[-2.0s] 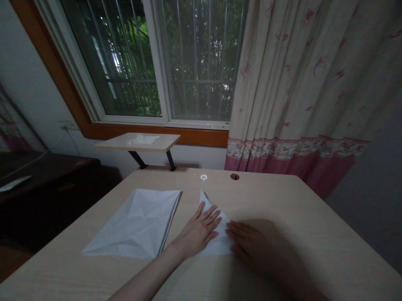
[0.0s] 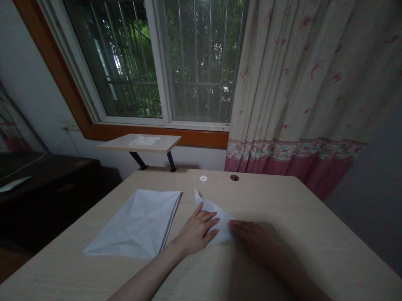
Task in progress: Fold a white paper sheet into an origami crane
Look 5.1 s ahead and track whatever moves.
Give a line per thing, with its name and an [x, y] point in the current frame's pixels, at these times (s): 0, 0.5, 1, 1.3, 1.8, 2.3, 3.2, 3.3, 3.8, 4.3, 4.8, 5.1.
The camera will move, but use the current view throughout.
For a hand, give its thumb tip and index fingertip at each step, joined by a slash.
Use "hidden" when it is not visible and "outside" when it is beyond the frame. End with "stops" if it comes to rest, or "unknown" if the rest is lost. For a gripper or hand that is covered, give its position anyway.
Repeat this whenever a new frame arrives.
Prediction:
white square origami paper sheet: [222, 222] [228, 226] [231, 227] [233, 227] [235, 230] [232, 230] [229, 234] stops
left hand: [218, 232]/[223, 221] [220, 236]/[228, 229] [205, 215]/[207, 198] [208, 217]/[208, 201] [205, 215]/[211, 213] [206, 222]/[218, 215] [222, 239]/[228, 221] [222, 239]/[227, 220] [221, 238]/[219, 214] [221, 237]/[215, 211] [209, 223]/[217, 215] [216, 228]/[221, 221]
right hand: [249, 238]/[230, 227] [242, 228]/[236, 220] [257, 230]/[237, 216] [259, 230]/[238, 217] [251, 225]/[240, 217] [243, 226]/[237, 217] [240, 233]/[233, 218] [240, 234]/[233, 218] [239, 238]/[234, 217] [239, 244]/[234, 217] [240, 258]/[232, 228] [241, 255]/[232, 228]

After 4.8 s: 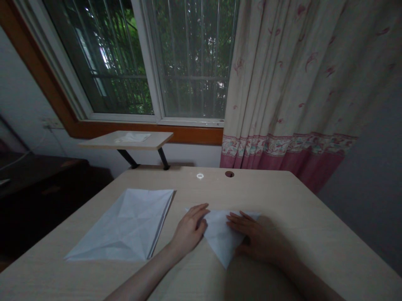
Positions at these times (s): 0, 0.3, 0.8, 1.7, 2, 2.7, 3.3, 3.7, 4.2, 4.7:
white square origami paper sheet: [222, 232] [222, 232] [223, 233] [224, 235] [221, 234] [223, 227] [220, 220] [221, 221] [224, 221] [225, 219]
left hand: [203, 221]/[211, 213] [210, 226]/[215, 218] [216, 256]/[216, 227] [210, 223]/[213, 220] [208, 221]/[210, 217] [200, 215]/[203, 210] [196, 212]/[196, 194] [201, 217]/[206, 212] [209, 224]/[209, 219] [210, 224]/[215, 215]
right hand: [234, 254]/[226, 225] [235, 251]/[227, 225] [235, 245]/[227, 225] [244, 225]/[241, 215] [234, 250]/[226, 245] [234, 250]/[227, 247] [241, 230]/[233, 225] [252, 223]/[233, 215] [245, 211]/[245, 197] [251, 207]/[245, 200]

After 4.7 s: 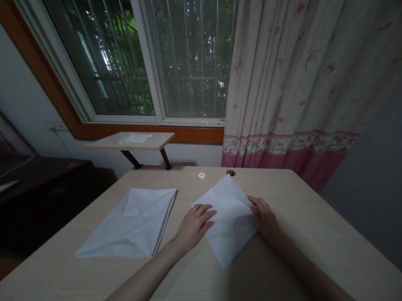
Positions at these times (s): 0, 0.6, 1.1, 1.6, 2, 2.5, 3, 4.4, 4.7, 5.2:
white square origami paper sheet: [227, 217] [227, 216] [225, 220] [224, 230] [223, 230] [224, 232] [224, 233] [228, 223] [233, 220] [235, 221]
left hand: [213, 222]/[217, 213] [211, 221]/[214, 211] [207, 211]/[201, 200] [198, 205]/[202, 197] [205, 209]/[211, 214] [218, 232]/[221, 219] [218, 233]/[224, 215] [214, 224]/[215, 213] [216, 233]/[219, 224] [216, 226]/[218, 226]
right hand: [252, 205]/[247, 199] [248, 210]/[246, 195] [249, 214]/[240, 206] [249, 221]/[239, 219] [240, 231]/[232, 220] [236, 234]/[227, 218] [235, 233]/[226, 216] [241, 220]/[241, 206] [247, 216]/[243, 205] [246, 211]/[242, 202]

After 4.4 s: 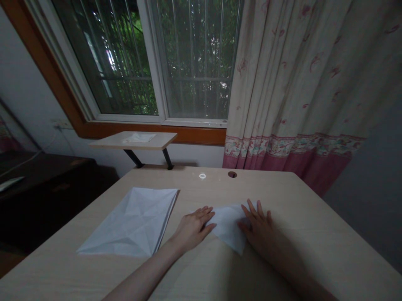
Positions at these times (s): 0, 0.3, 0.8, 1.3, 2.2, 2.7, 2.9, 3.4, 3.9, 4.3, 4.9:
white square origami paper sheet: [229, 225] [234, 222] [236, 223] [236, 222] [225, 210] [226, 210] [226, 209] [226, 205] [227, 204] [228, 205] [229, 208]
left hand: [215, 226]/[216, 214] [217, 234]/[220, 226] [217, 228]/[219, 227] [211, 219]/[216, 208] [208, 222]/[219, 216] [220, 237]/[220, 230] [218, 230]/[219, 229] [213, 221]/[215, 221] [213, 219]/[213, 219] [216, 225]/[215, 221] [220, 235]/[219, 227]
right hand: [242, 223]/[242, 208] [248, 219]/[244, 207] [248, 213]/[243, 204] [252, 212]/[254, 194] [235, 232]/[225, 221] [233, 246]/[226, 222] [234, 247]/[227, 224] [241, 232]/[235, 221] [244, 216]/[243, 217] [247, 211]/[252, 201] [246, 218]/[247, 218]

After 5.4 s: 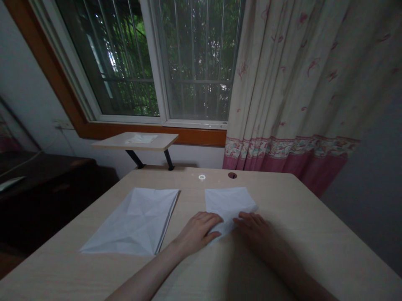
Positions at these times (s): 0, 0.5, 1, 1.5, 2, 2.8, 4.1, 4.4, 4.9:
white square origami paper sheet: [227, 208] [225, 209] [222, 208] stops
right hand: [247, 226]/[235, 222] [246, 228]/[231, 221] [241, 229]/[230, 222] [239, 229]/[229, 222] [239, 229]/[229, 222] [242, 220]/[240, 221] [239, 228]/[236, 232] [235, 235]/[232, 238] [233, 246]/[227, 247]

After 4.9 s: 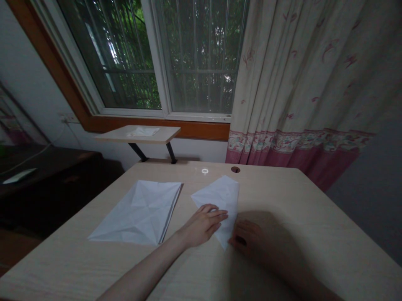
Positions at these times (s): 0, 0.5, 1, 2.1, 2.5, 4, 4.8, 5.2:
left hand: [220, 225]/[231, 218] [220, 225]/[231, 218] [217, 223]/[230, 218] [228, 255]/[227, 222] [222, 257]/[225, 233] [219, 216]/[218, 211] [207, 204]/[210, 196] [215, 212]/[218, 206]
right hand: [234, 238]/[229, 239] [233, 243]/[230, 246] [244, 219]/[238, 217] [248, 216]/[238, 208] [246, 215]/[234, 209] [244, 219]/[236, 221] [243, 217]/[236, 213] [244, 217]/[235, 213]

